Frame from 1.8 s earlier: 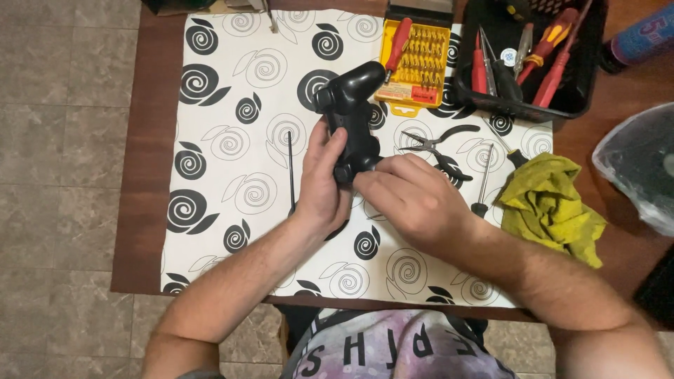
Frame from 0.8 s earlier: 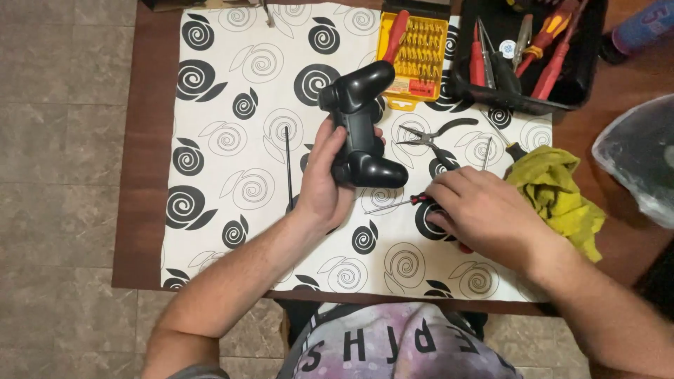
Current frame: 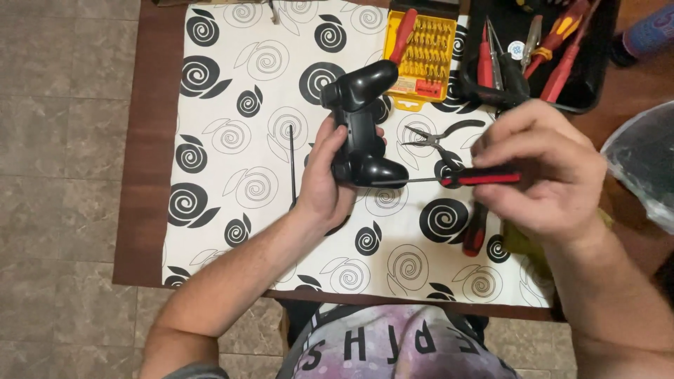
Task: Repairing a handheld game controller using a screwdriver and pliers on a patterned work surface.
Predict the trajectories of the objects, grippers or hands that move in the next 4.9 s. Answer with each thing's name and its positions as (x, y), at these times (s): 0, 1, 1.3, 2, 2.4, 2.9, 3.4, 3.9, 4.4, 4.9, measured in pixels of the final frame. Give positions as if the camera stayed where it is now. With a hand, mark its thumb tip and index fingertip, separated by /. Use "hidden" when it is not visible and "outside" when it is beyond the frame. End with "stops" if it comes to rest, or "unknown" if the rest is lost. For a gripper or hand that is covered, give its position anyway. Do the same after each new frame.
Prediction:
black game controller: (361, 126) (406, 135) (335, 97) (258, 71) (273, 76) (313, 90) (312, 91) (312, 91) (349, 117) (356, 125)
thin red and black screwdriver: (448, 180) (402, 195) (405, 160) hidden hidden (411, 147) (437, 139) (428, 152) (413, 163) (388, 187)
left hand: (345, 129)/(355, 113) (398, 167)/(395, 124) (340, 124)/(310, 82) (232, 82)/(246, 62) (249, 85)/(263, 66) (294, 94)/(304, 80) (294, 95)/(303, 82) (294, 95)/(304, 83) (332, 117)/(339, 100) (344, 129)/(349, 111)
right hand: (471, 184)/(481, 157) (376, 175)/(359, 162) (394, 178)/(373, 148) (381, 155)/(375, 139) (335, 149)/(326, 147) (390, 155)/(395, 154) (425, 147)/(422, 139) (418, 158)/(415, 151) (405, 160)/(403, 159) (368, 172)/(373, 173)

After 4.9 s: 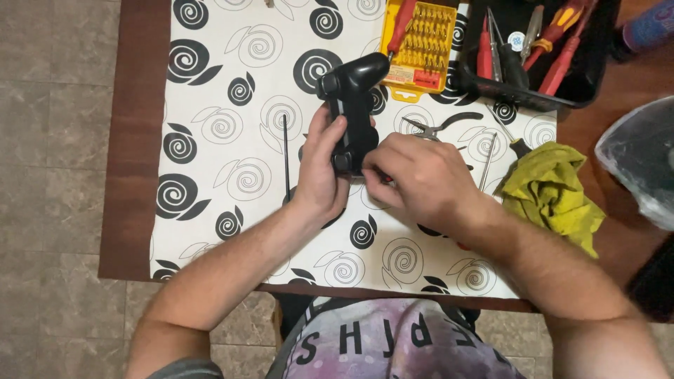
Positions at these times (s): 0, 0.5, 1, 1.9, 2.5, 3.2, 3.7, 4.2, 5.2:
thin red and black screwdriver: (388, 180) (392, 179) (396, 178) (407, 168) (407, 169) hidden hidden hidden hidden
right hand: (366, 164)/(372, 166) (361, 168)/(364, 167) (372, 162)/(368, 155) (389, 189)/(387, 156) (387, 189)/(384, 157) (385, 182)/(358, 162) (382, 190)/(371, 171) (395, 205)/(366, 189) (418, 204)/(394, 193)

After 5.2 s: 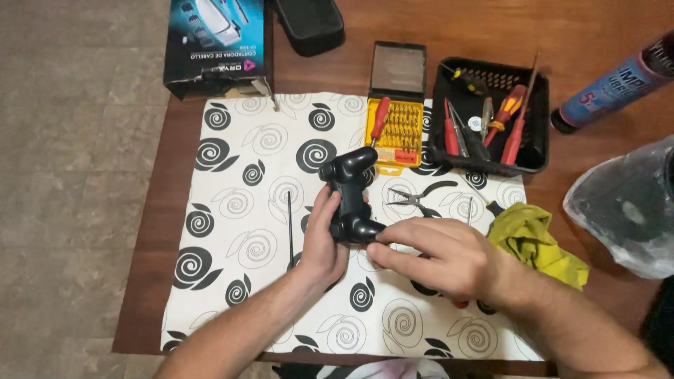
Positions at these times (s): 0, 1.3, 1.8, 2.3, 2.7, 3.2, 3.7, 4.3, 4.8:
right hand: (393, 261)/(375, 253) (370, 257)/(363, 258) (370, 245)/(364, 231) (375, 256)/(348, 245) (366, 249)/(351, 235) (365, 248)/(349, 240) (357, 251)/(355, 239) (380, 269)/(353, 254) (370, 241)/(399, 245)

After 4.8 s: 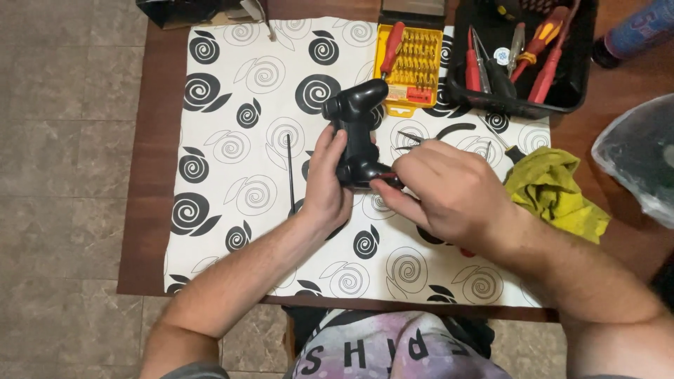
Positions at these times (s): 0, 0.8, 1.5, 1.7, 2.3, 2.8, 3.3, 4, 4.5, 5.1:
black game controller: (358, 134) (358, 135) (360, 136) (360, 137) (360, 137) (360, 137) (363, 136) (339, 120) (354, 131) (371, 150)
thin red and black screwdriver: (388, 175) (401, 174) (415, 174) (401, 174) (406, 172) (403, 173) (412, 157) (425, 199) (423, 214) (423, 214)
tiny black screw: hidden hidden hidden hidden hidden hidden hidden hidden (388, 164) (365, 143)
left hand: (344, 131)/(353, 127) (344, 132)/(354, 127) (343, 131)/(357, 129) (344, 132)/(357, 129) (344, 132)/(358, 128) (344, 133)/(358, 127) (346, 133)/(361, 122) (319, 122)/(338, 109) (335, 131)/(352, 112) (351, 145)/(360, 121)
right hand: (377, 183)/(409, 187) (361, 189)/(416, 191) (406, 187)/(404, 162) (397, 191)/(394, 164) (398, 184)/(397, 164) (399, 185)/(398, 165) (416, 168)/(423, 143) (425, 208)/(425, 197) (391, 160)/(390, 156) (375, 143)/(370, 138)

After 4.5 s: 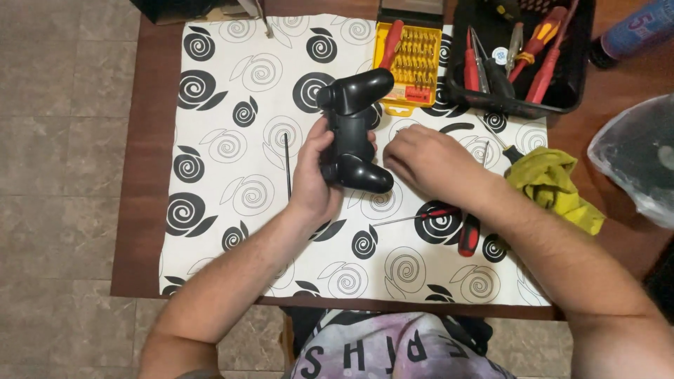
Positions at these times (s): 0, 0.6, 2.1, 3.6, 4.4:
black game controller: (352, 132) (369, 151) (370, 155) (369, 153) (372, 149)
tiny black screw: (385, 164) (364, 144) (362, 139) (361, 142) hidden
left hand: (333, 131)/(350, 113) (349, 145)/(357, 121) (350, 144)/(362, 126) (347, 144)/(360, 125) (354, 148)/(370, 124)
right hand: (389, 161)/(388, 157) (373, 144)/(369, 139) (370, 134)/(362, 132) (368, 143)/(363, 134) (425, 225)/(422, 209)

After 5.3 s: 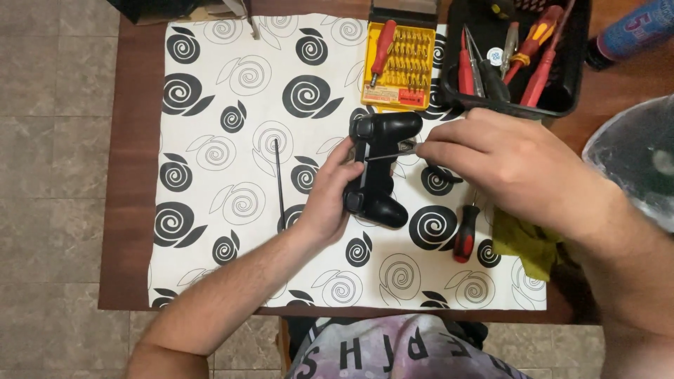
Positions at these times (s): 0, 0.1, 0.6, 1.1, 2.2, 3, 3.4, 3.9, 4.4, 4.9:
thin red and black screwdriver: (415, 151) (415, 151) (411, 153) (408, 163) (408, 159) (402, 165) (404, 162) (410, 167) (407, 169) (401, 168)
right hand: (452, 163)/(426, 144) (451, 161)/(424, 144) (457, 162)/(419, 146) (449, 162)/(440, 170) (448, 167)/(436, 163) (437, 181)/(423, 172) (437, 176)/(431, 175) (445, 185)/(431, 182) (442, 183)/(438, 183) (439, 180)/(420, 171)

